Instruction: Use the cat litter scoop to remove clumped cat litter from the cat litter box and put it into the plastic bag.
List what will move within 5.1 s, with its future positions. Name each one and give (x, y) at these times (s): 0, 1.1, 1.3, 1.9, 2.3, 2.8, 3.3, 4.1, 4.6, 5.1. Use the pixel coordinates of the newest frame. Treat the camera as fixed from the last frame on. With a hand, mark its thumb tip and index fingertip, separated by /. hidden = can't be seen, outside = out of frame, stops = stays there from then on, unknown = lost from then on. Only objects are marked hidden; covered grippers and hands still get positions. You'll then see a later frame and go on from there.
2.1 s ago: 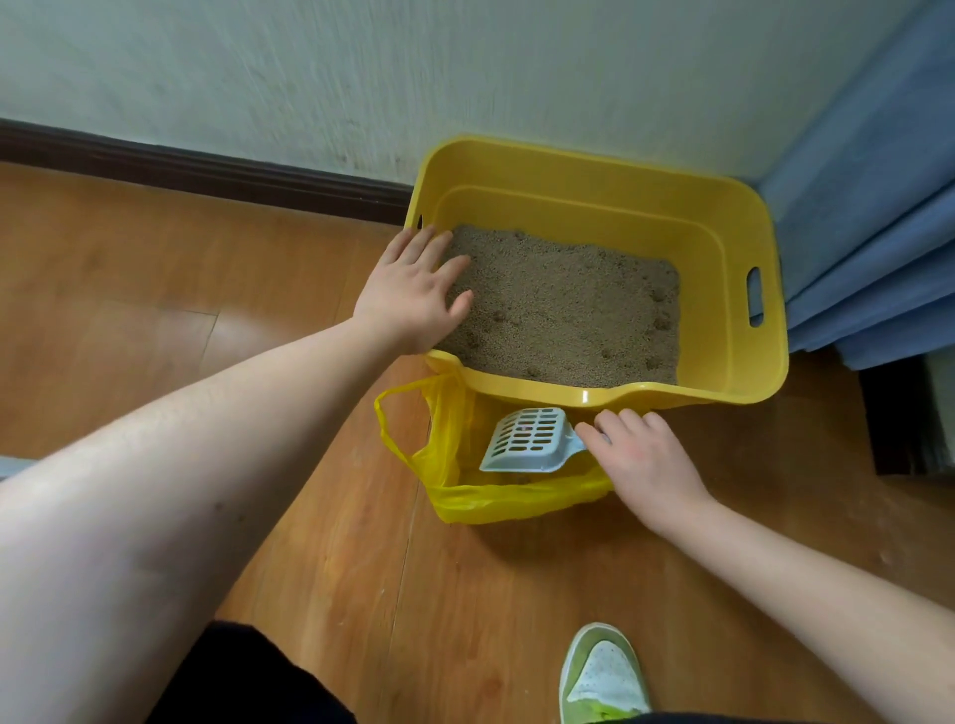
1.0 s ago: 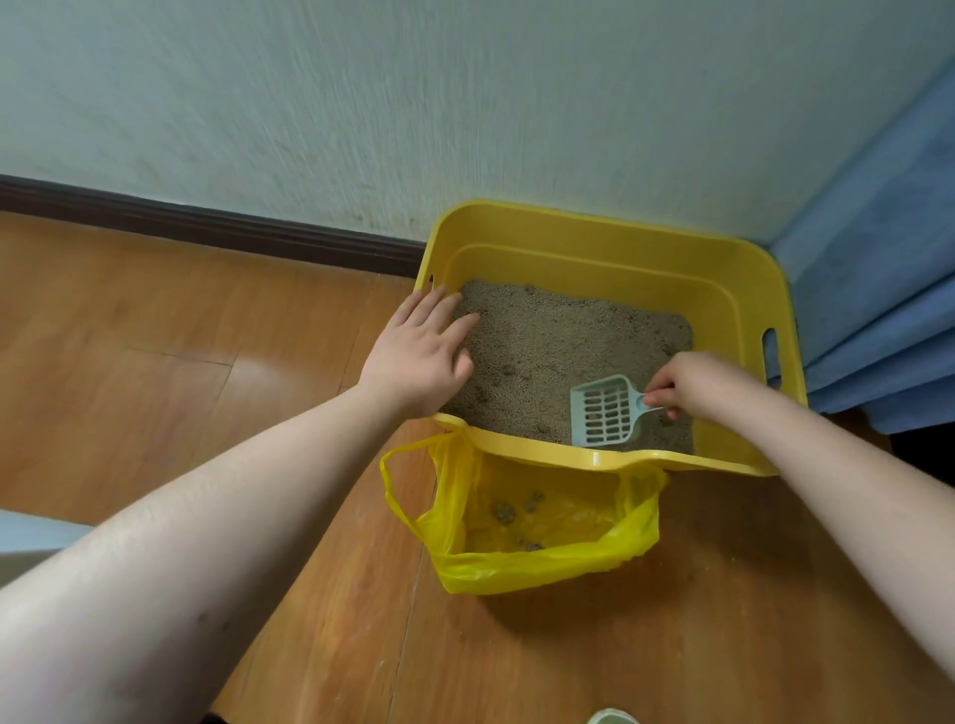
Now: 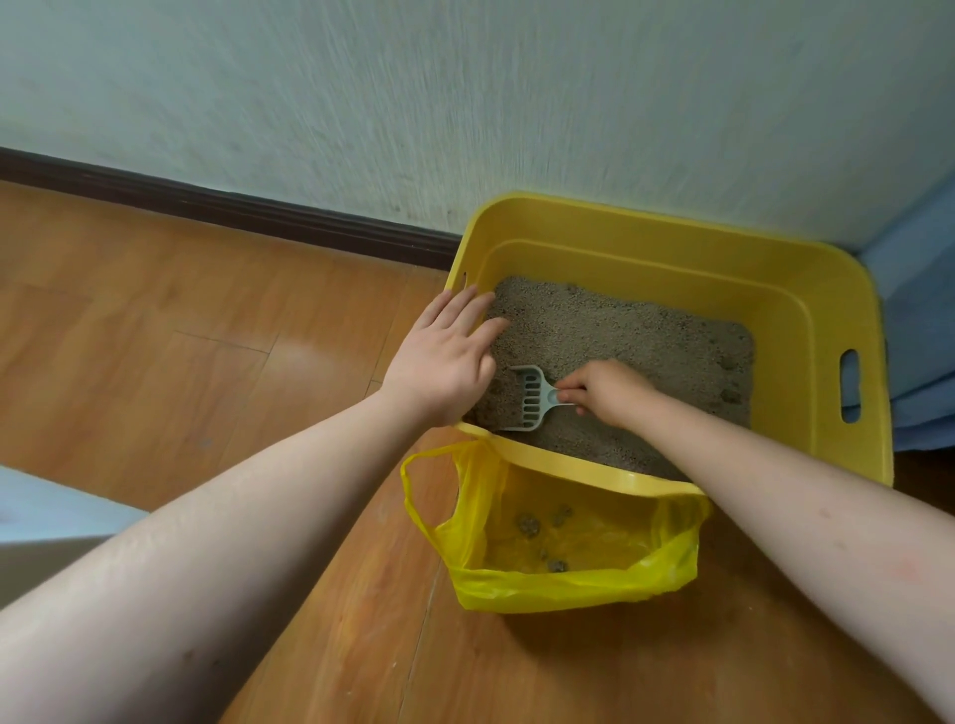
light blue slotted litter scoop: (533, 399) (542, 402) (560, 380) (610, 393) (621, 422) (601, 484) (586, 514) (626, 418) (649, 406) (576, 376)
right hand: (554, 394)/(551, 390) (578, 400)/(568, 395) (602, 382)/(588, 377) (657, 402)/(644, 391) (685, 434)/(665, 412) (692, 491)/(656, 474) (682, 505)/(638, 497) (691, 443)/(673, 433) (693, 404)/(685, 402) (605, 372)/(601, 372)

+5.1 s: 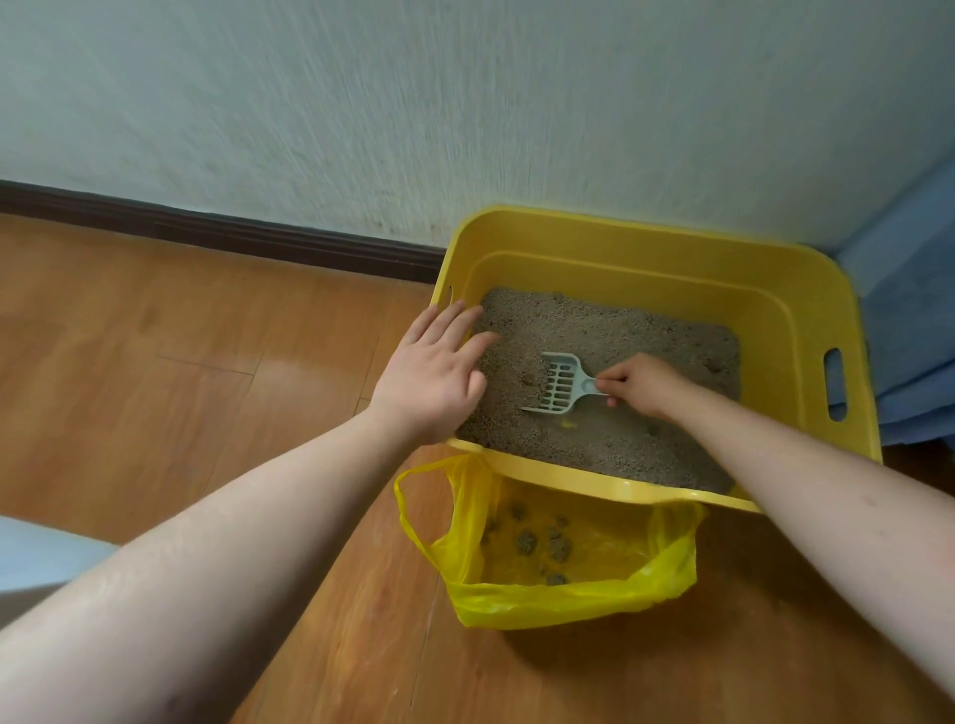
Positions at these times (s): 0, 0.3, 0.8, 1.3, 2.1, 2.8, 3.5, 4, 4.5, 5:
light blue slotted litter scoop: (567, 385) (528, 375) (564, 387) (592, 427) (612, 471) (643, 414) (660, 459) (692, 435) (704, 419) (712, 385)
left hand: (480, 364)/(491, 331) (480, 365)/(491, 332) (475, 364)/(486, 308) (480, 373)/(485, 318) stops
right hand: (595, 381)/(592, 380) (555, 375)/(550, 374) (607, 392)/(595, 389) (646, 421)/(628, 413) (696, 475)/(670, 460) (714, 446)/(697, 422) (688, 460)/(670, 464) (702, 446)/(689, 441) (721, 452)/(701, 441) (718, 428)/(713, 424)

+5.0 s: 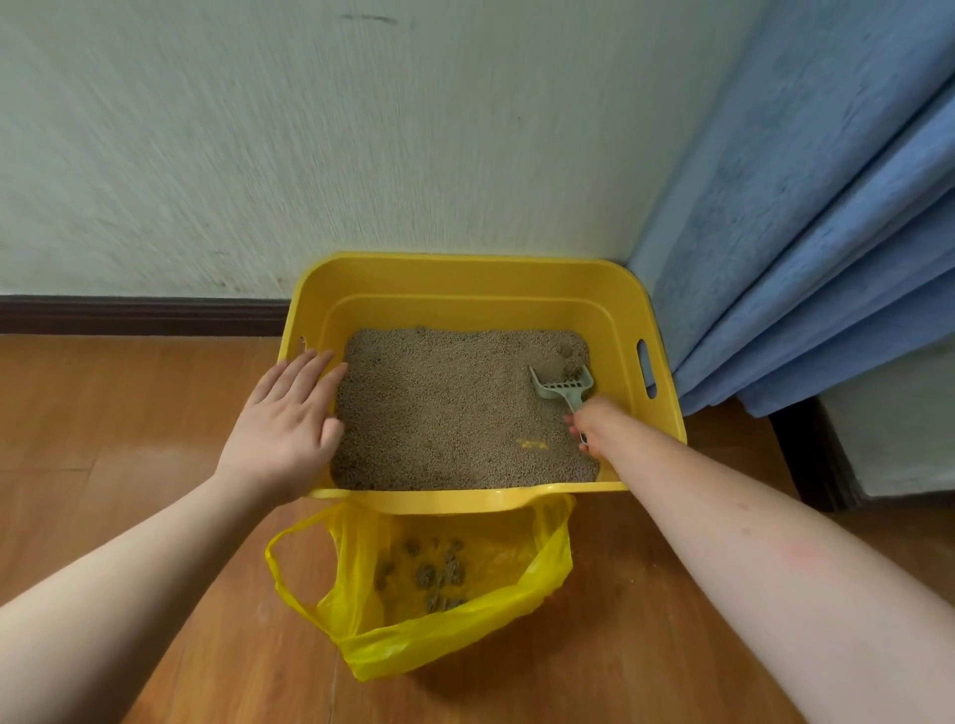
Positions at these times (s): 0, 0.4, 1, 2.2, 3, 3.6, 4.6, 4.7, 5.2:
light blue slotted litter scoop: (564, 387) (556, 378) (538, 378) (486, 423) (458, 530) (446, 539) (489, 373) (475, 370) (440, 369)
right hand: (574, 424)/(573, 421) (561, 411)/(547, 408) (571, 427)/(554, 410) (543, 433)/(528, 434) (532, 498)/(508, 494) (510, 494)/(486, 493) (522, 393)/(515, 383) (511, 386)/(503, 383) (461, 393)/(453, 391)

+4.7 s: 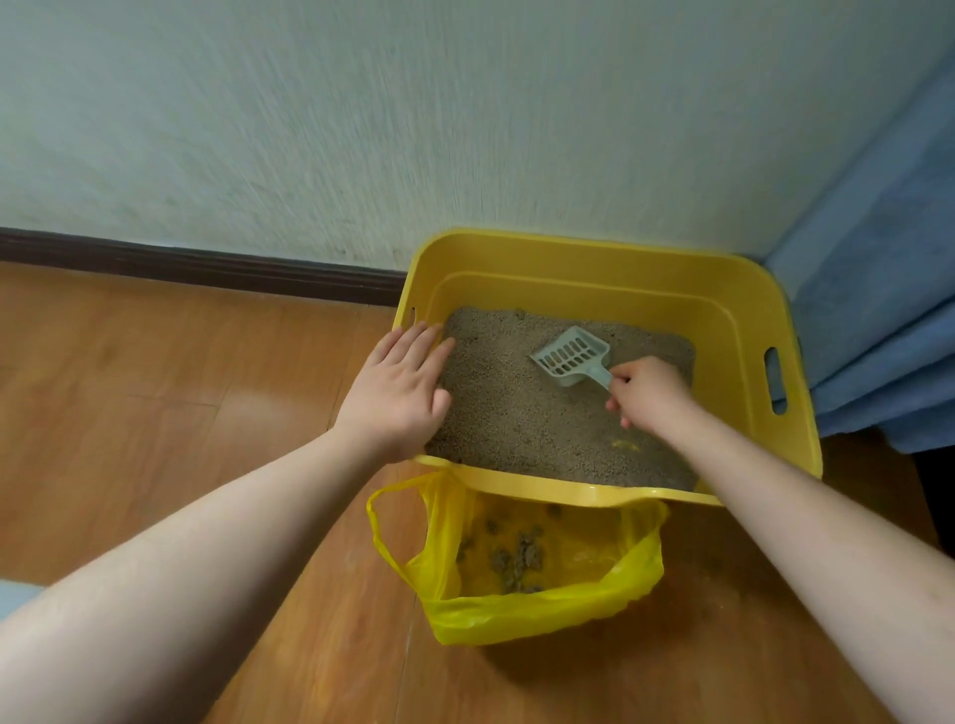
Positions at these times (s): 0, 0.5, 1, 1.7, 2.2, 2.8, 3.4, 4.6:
light blue slotted litter scoop: (577, 360) (540, 355) (522, 348) (527, 333) (549, 352) (561, 507) (544, 532) (542, 507)
right hand: (615, 382)/(604, 377) (560, 382)/(550, 379) (510, 391)/(514, 380) (536, 394)/(525, 375) (597, 404)/(578, 390) (680, 515)/(640, 490) (647, 527)/(612, 510) (633, 535)/(609, 510)

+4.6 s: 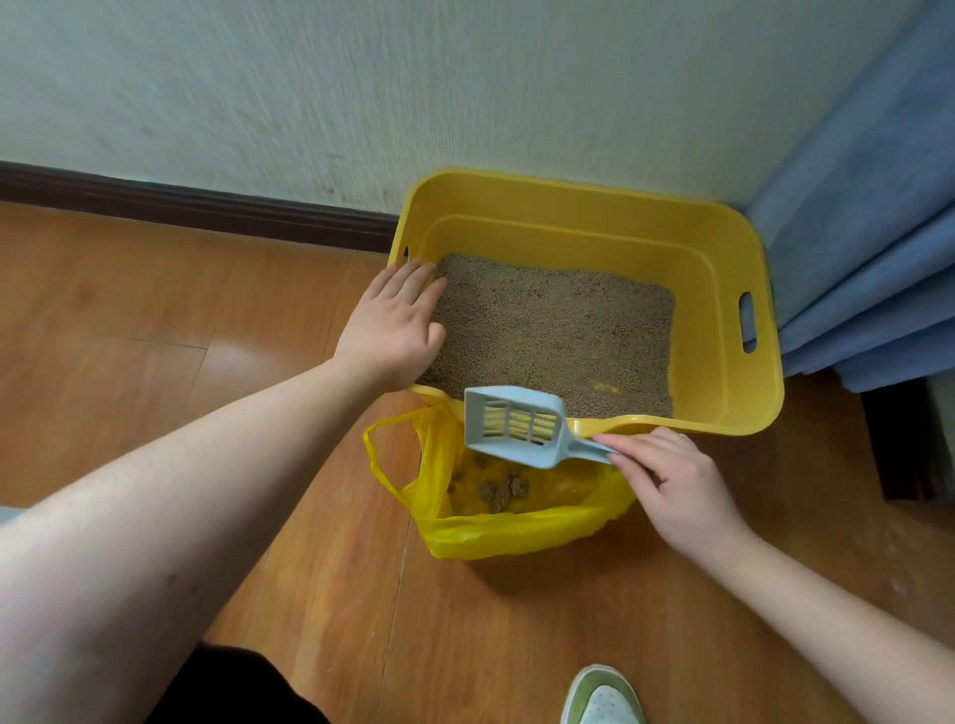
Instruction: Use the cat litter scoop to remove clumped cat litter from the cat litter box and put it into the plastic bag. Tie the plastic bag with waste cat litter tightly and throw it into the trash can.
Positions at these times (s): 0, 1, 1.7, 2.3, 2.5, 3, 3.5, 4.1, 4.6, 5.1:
light blue slotted litter scoop: (533, 431) (582, 325) (558, 320) stops
yellow plastic bag: (504, 496) (504, 496) (504, 496) (504, 496) (504, 496) (520, 493) (523, 513) (574, 641) hidden hidden
left hand: (437, 319)/(436, 279) (437, 316)/(440, 277) (437, 319)/(436, 281) (435, 328)/(426, 295) (368, 328)/(339, 302) (425, 430)/(418, 445) (452, 467)/(410, 497) (383, 560)/(388, 608) unknown
right hand: (616, 453)/(594, 433) (617, 314)/(608, 315) (595, 281)/(584, 284) (600, 452)/(580, 463) (661, 470)/(635, 482) (622, 461)/(649, 451) (613, 488)/(614, 491) (719, 574)/(737, 608) unknown

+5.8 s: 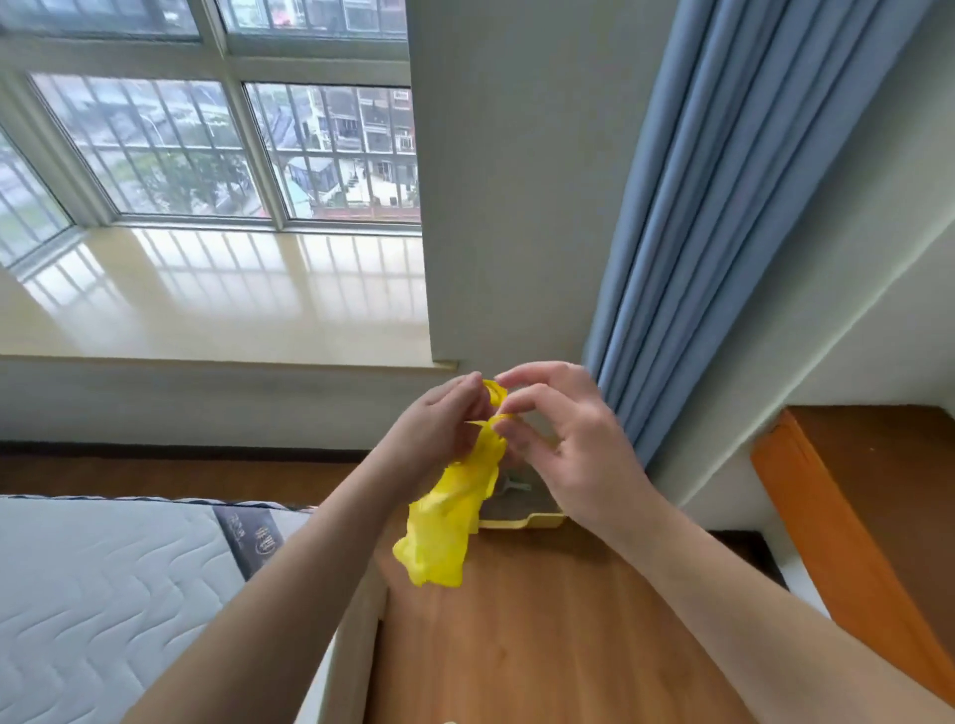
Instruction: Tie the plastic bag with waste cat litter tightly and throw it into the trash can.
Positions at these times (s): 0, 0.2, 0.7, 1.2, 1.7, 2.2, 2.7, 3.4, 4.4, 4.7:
yellow plastic bag: (451, 508) (614, 597) outside outside hidden hidden hidden hidden hidden hidden
left hand: (481, 380)/(488, 415) (610, 416)/(605, 456) (779, 672)/(734, 674) (535, 721)/outside outside outside outside unknown
right hand: (496, 423)/(498, 416) (615, 421)/(608, 422) (741, 540)/(702, 542) outside outside outside unknown

